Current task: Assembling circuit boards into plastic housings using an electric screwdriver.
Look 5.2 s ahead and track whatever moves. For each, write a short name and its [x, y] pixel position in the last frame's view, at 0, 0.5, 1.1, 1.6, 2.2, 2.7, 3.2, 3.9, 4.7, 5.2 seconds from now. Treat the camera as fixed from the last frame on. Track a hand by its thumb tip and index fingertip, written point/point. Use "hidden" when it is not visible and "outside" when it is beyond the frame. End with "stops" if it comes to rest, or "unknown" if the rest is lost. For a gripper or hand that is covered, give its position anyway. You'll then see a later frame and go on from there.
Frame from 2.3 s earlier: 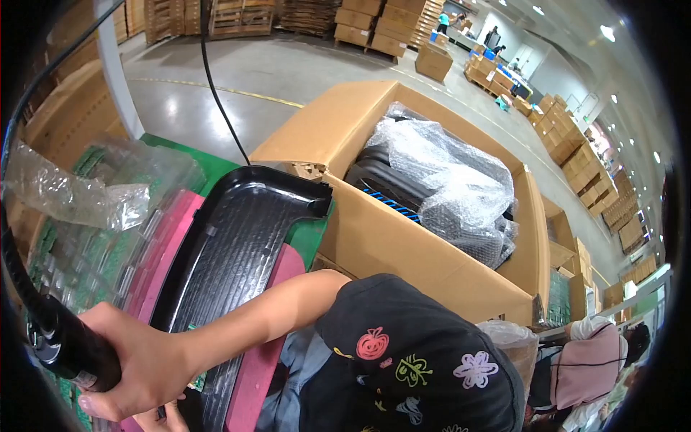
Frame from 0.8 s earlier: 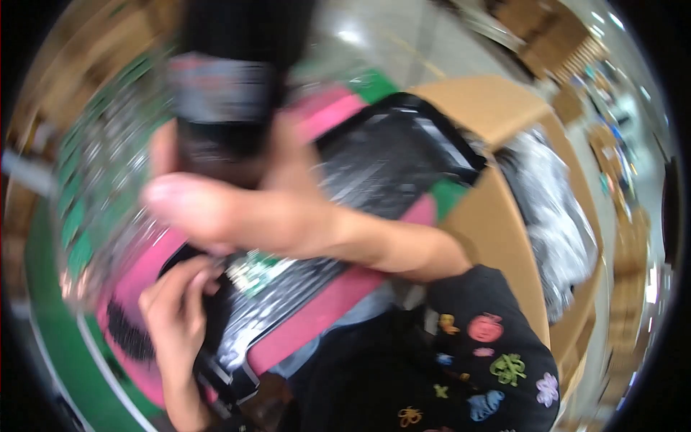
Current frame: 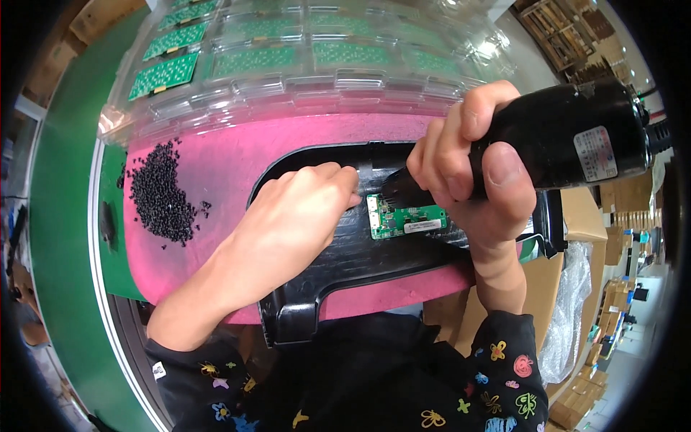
black electric screwdriver: [529, 146] [527, 171] [545, 193] [534, 217] [531, 228] [570, 227] [555, 186] [529, 142] [489, 91] [510, 139]
black plastic housing: [394, 232] [394, 232] [394, 232] [394, 232] [394, 232] [394, 232] [453, 219] [467, 196] [457, 195] [475, 191]
left hand: [351, 198]/[339, 191] [353, 209]/[344, 200] [374, 225]/[373, 210] [362, 196]/[354, 188] [379, 234]/[380, 214] [392, 245]/[398, 206] [363, 206]/[376, 168] [335, 169]/[337, 134] [328, 163]/[332, 133] [283, 204]/[285, 173]
right hand: [495, 134]/[466, 115] [548, 194]/[485, 136] [590, 229]/[516, 168] [508, 324]/[454, 206] [622, 273]/[592, 200] [651, 272]/[626, 189] [518, 208]/[523, 170] [513, 202]/[498, 183] [498, 57]/[485, 70] [613, 204]/[588, 209]

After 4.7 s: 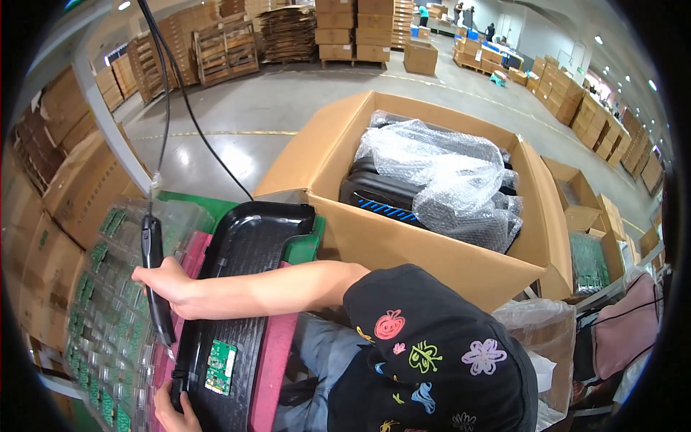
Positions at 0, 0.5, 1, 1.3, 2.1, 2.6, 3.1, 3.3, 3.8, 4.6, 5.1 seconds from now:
black electric screwdriver: [157, 283] [183, 288] stops
black plastic housing: [387, 207] [387, 207] [387, 207] [387, 207] [391, 209] [388, 209] [492, 80] [460, 96] [250, 320] [240, 356] [245, 356]
green circuit board: hidden hidden hidden hidden hidden hidden hidden hidden hidden [108, 238] [90, 243]
bubble wrap sheet: [443, 175] [443, 175] [443, 165] [439, 160] [422, 155] stops
left hand: [181, 393]/[169, 382] [171, 427]/[161, 420] outside/[136, 414] [197, 431]/[165, 411] [243, 410]/[221, 397] [299, 404]/[294, 393] [351, 354]/[347, 337] [380, 317]/[327, 278] [247, 427]/[236, 405] [196, 386]/[185, 389] [197, 385]/[185, 384]
right hand: [135, 274]/[145, 280] [258, 152]/[255, 193] [404, 163]/[414, 171] [401, 164]/[411, 170] [401, 210]/[393, 179] [397, 221]/[409, 205] outside/[506, 9] outside [300, 264]/[261, 273] [110, 262]/[107, 250] [97, 250]/[88, 228]

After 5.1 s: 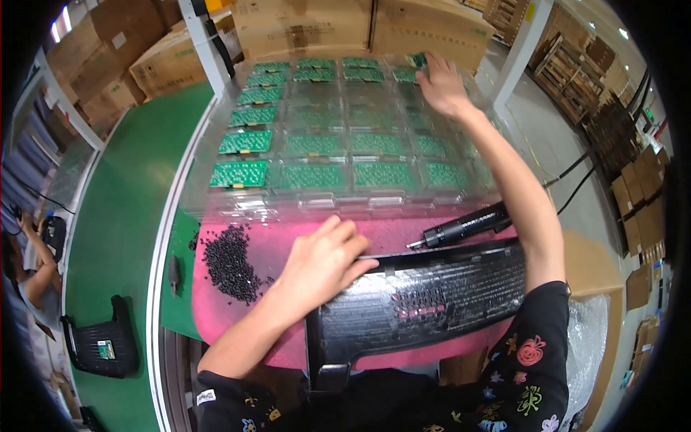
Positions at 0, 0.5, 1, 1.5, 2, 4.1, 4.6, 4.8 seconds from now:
black electric screwdriver: [466, 227] [466, 227] [466, 227] [466, 227] [466, 227] [429, 288] [426, 290] [446, 279]
black plastic housing: [423, 302] [401, 299] stops
green circuit board: [419, 60] [399, 227] [415, 289] [410, 300] [406, 298] [396, 287] stops
left hand: [370, 264]/[362, 249] [354, 248]/[363, 196] [392, 315]/[409, 264] [372, 322]/[391, 285] [371, 322]/[387, 283] [371, 286]/[373, 278] [370, 288]/[376, 279] [360, 284]/[367, 278]
right hand: [419, 72]/[429, 52] [471, 274]/[455, 207] [451, 305]/[461, 259] [443, 311]/[442, 280] [440, 308]/[438, 275] [537, 333]/[512, 270] [508, 364]/[503, 289] [547, 331]/[516, 256]

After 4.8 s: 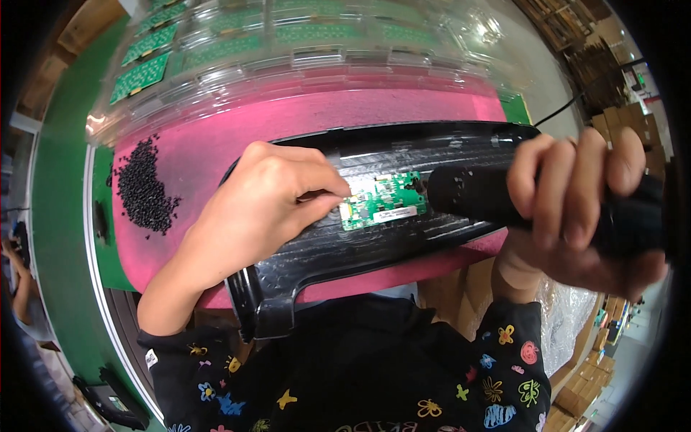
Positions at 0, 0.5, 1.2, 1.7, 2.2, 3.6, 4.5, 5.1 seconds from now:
black electric screwdriver: [540, 203] [551, 147] [522, 114] [525, 111] [509, 213] [465, 164] [427, 190] [460, 217]
left hand: [329, 202]/[340, 192] [325, 204]/[352, 192] [311, 208]/[342, 194] [306, 208]/[345, 192] [359, 201]/[367, 168] [318, 176]/[330, 152] [328, 187]/[330, 174] [337, 198]/[339, 178]
right hand: [641, 301]/[620, 172] [617, 167]/[532, 101] [603, 138]/[503, 87] [573, 120]/[476, 84] [650, 296]/[624, 169] [600, 240]/[468, 104] [598, 300]/[502, 133] [584, 329]/[552, 183]

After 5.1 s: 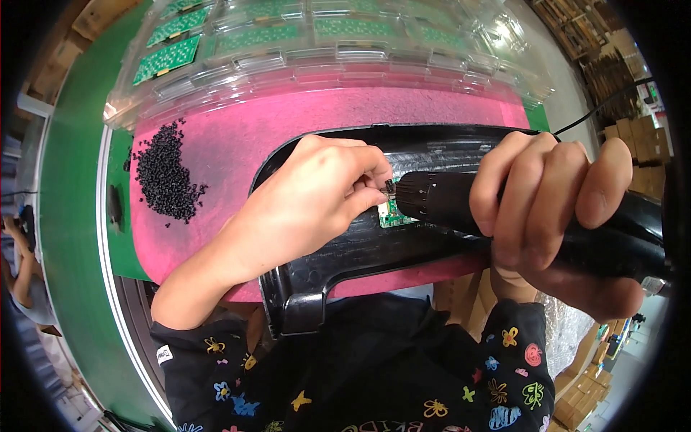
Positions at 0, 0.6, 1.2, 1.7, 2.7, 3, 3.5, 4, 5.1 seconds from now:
black electric screwdriver: [534, 214] [533, 172] [532, 169] [539, 145] [573, 224] [590, 228] [577, 191] [573, 191] [539, 213]
black plastic housing: [399, 211] [399, 211] [399, 211] [399, 211] [399, 211] [412, 202] [410, 204] [402, 208] [402, 208]
left hand: [373, 195]/[377, 175] [363, 183]/[365, 172] [362, 176]/[373, 166] [348, 180]/[363, 167] [386, 199]/[397, 175] [385, 187]/[399, 155] [374, 160]/[380, 141] [378, 192]/[398, 159] [348, 95]/[305, 54]
right hand: [610, 324]/[593, 191] [638, 212]/[532, 107] [629, 224]/[541, 118] [555, 181]/[462, 106] [647, 320]/[602, 197] [654, 294]/[605, 180] [637, 217]/[577, 157] [624, 221]/[558, 154] [592, 328]/[507, 183]

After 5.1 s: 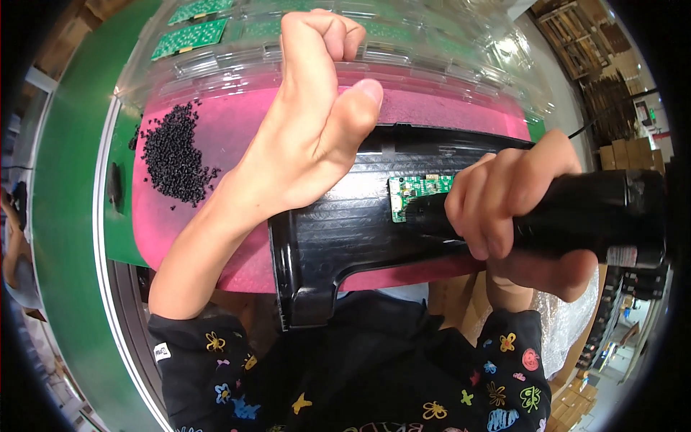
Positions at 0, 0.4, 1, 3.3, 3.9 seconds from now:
black electric screwdriver: [545, 216] [547, 193] [504, 112] stops
black plastic housing: [405, 211] [405, 211] [423, 206] hidden hidden
bubble wrap sheet: [567, 324] [567, 324] [567, 324] [551, 340] [536, 332]
left hand: [386, 92]/[348, 47] [370, 101]/[370, 69] [358, 140]/[357, 121] [134, 208]/[122, 195] [442, 324]/[449, 335]
right hand: [603, 297]/[528, 182] [600, 269]/[491, 156] [543, 291]/[553, 242] [528, 321]/[558, 298] [522, 329]/[558, 334]

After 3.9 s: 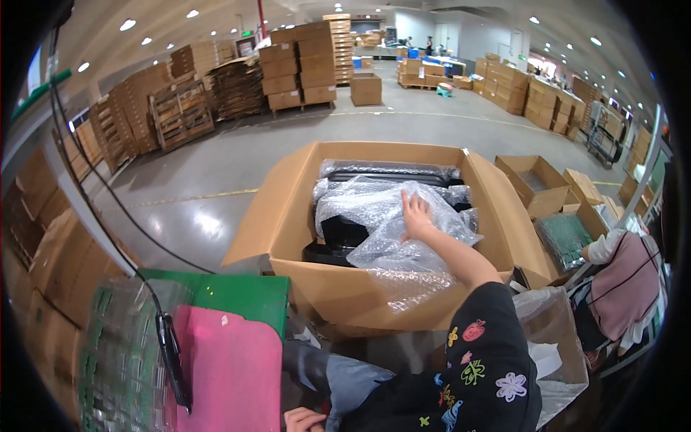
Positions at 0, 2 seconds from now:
bubble wrap sheet: [397, 232] [421, 117]
left hand: [314, 419]/[322, 417] [368, 276]/[351, 264]

